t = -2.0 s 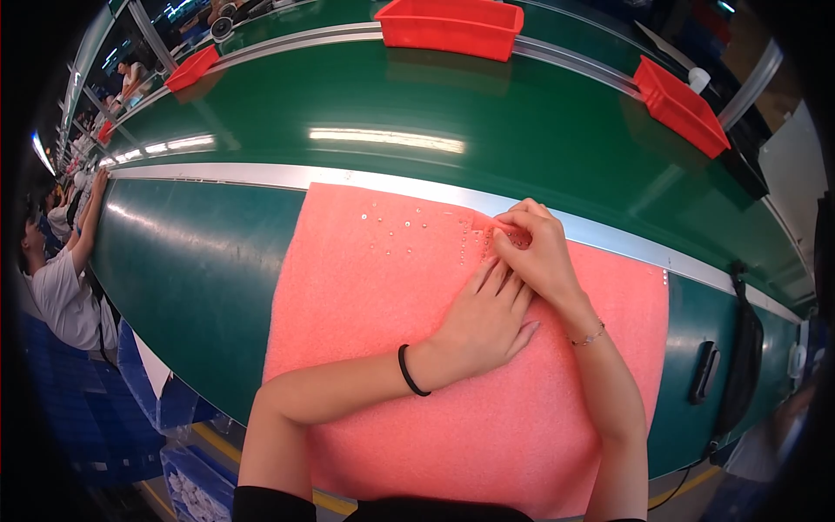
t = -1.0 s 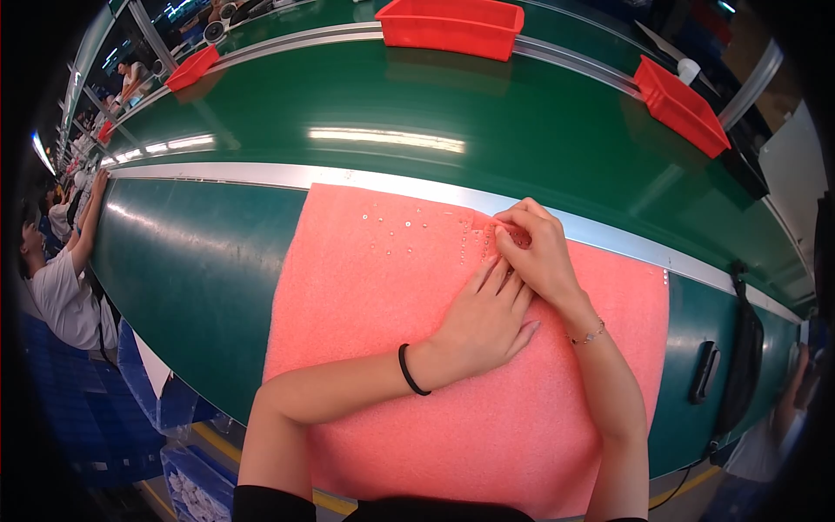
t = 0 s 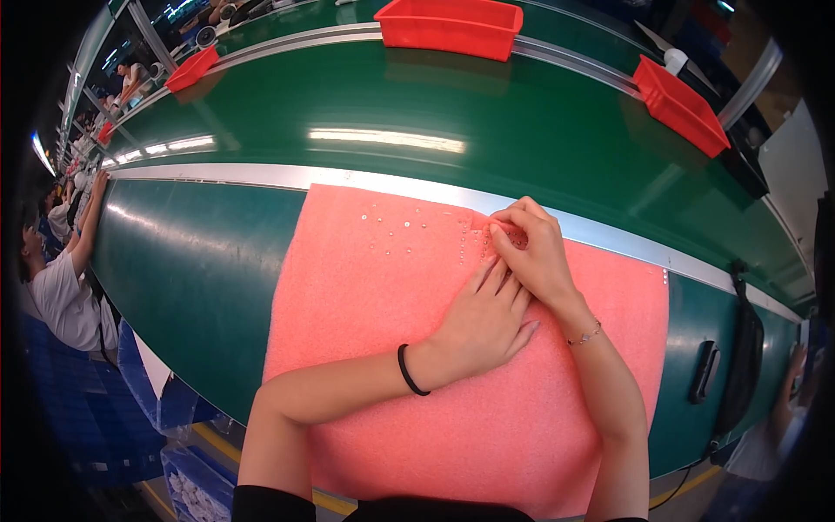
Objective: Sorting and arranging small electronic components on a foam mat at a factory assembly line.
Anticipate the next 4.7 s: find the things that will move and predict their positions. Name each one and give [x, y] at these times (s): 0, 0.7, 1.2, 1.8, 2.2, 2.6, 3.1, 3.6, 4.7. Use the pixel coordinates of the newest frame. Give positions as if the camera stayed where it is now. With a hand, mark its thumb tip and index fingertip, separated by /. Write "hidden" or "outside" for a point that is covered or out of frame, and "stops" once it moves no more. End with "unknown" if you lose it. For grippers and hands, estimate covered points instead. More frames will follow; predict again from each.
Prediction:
right hand: [492, 229]/[494, 224] [491, 235]/[494, 226] [491, 240]/[494, 225] [490, 237]/[493, 226] [491, 239]/[492, 225] [491, 241]/[494, 224] [489, 243]/[498, 229] [490, 244]/[499, 233] [492, 251]/[511, 245]

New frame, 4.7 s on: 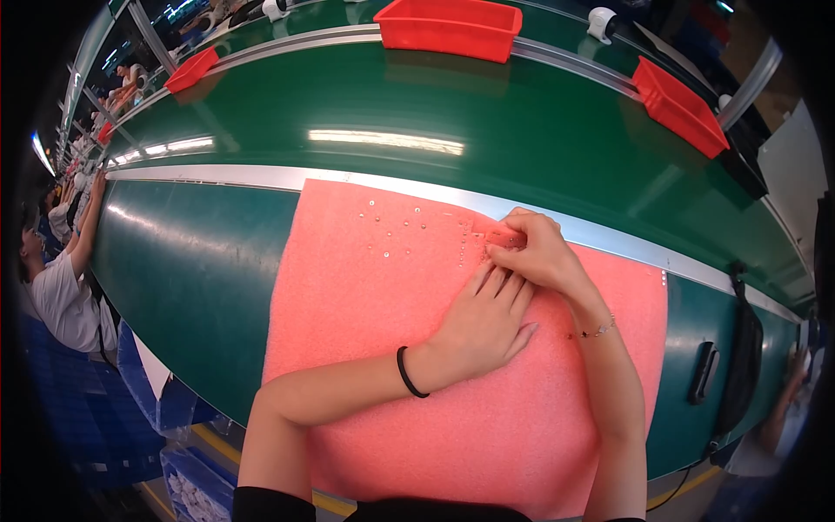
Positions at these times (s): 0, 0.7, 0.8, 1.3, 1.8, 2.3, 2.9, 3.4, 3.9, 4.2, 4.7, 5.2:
left hand: [530, 326]/[527, 275] [525, 337]/[548, 295] [526, 336]/[549, 295] [526, 336]/[549, 294] [526, 337]/[546, 297] [523, 348]/[540, 299] [522, 359]/[531, 298] stops
right hand: [490, 252]/[510, 246] [490, 257]/[508, 249] [491, 260]/[508, 251] [492, 258]/[513, 253] [494, 256]/[503, 246] [494, 254]/[517, 253] [494, 250]/[524, 249] [494, 255]/[517, 253] [498, 258]/[501, 253] [495, 266]/[515, 264] [493, 268]/[515, 266] [490, 266]/[507, 265]

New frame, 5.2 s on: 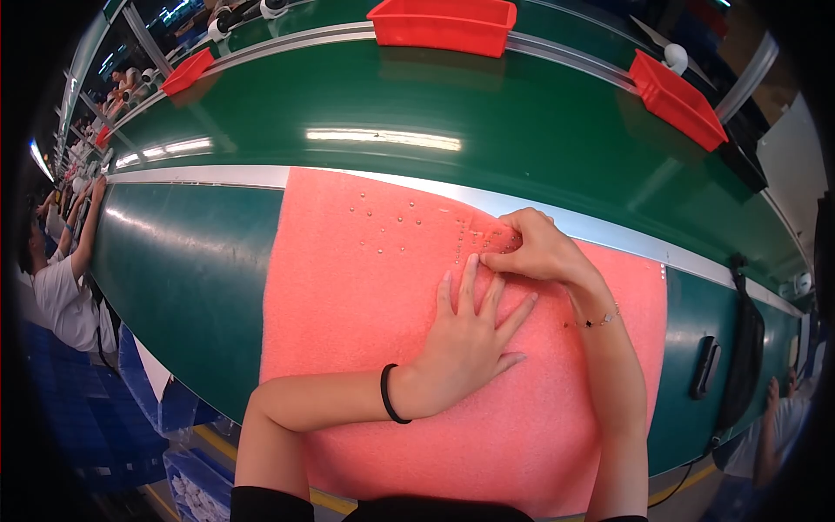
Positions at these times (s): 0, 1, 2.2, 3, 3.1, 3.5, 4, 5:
pink foam mat: [457, 341] [458, 340] [458, 340] [458, 341] [458, 341] [457, 340] [458, 343] [469, 353]
right hand: [487, 262]/[504, 260] [490, 264]/[510, 261] [486, 269]/[509, 259] [490, 273]/[514, 259] [489, 273]/[512, 260] [486, 269]/[501, 255] [482, 226]/[495, 195] [507, 238]/[509, 229]

